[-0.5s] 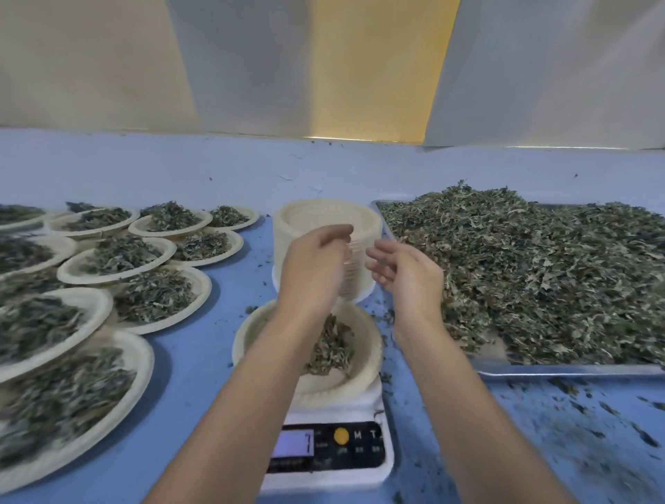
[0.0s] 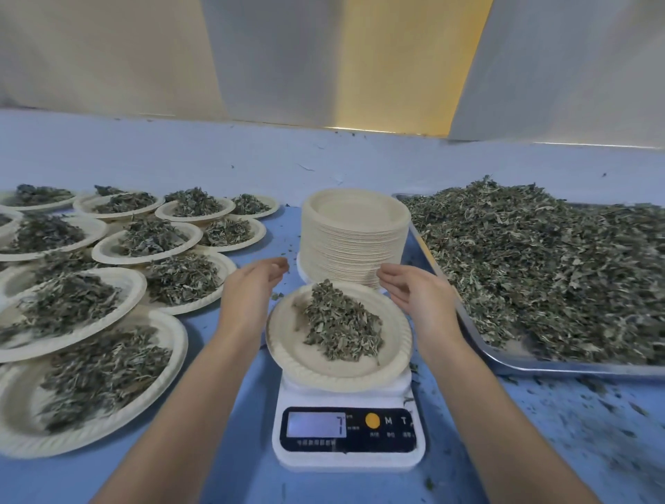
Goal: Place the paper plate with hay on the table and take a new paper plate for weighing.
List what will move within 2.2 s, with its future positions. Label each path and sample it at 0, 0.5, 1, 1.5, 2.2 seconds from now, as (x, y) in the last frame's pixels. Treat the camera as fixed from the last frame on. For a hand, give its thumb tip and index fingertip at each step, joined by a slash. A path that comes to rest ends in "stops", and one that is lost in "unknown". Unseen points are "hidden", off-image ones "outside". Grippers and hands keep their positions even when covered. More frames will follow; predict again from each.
paper plate with hay: (339, 335) (338, 334) (298, 303) (154, 240) outside
left hand: (272, 269)/(287, 257) (283, 281)/(295, 272) (253, 264)/(262, 251) (92, 223)/(96, 208) outside
right hand: (396, 279)/(381, 265) (389, 284)/(377, 269) (355, 250)/(343, 236) (213, 227)/(214, 231) outside/(10, 247)

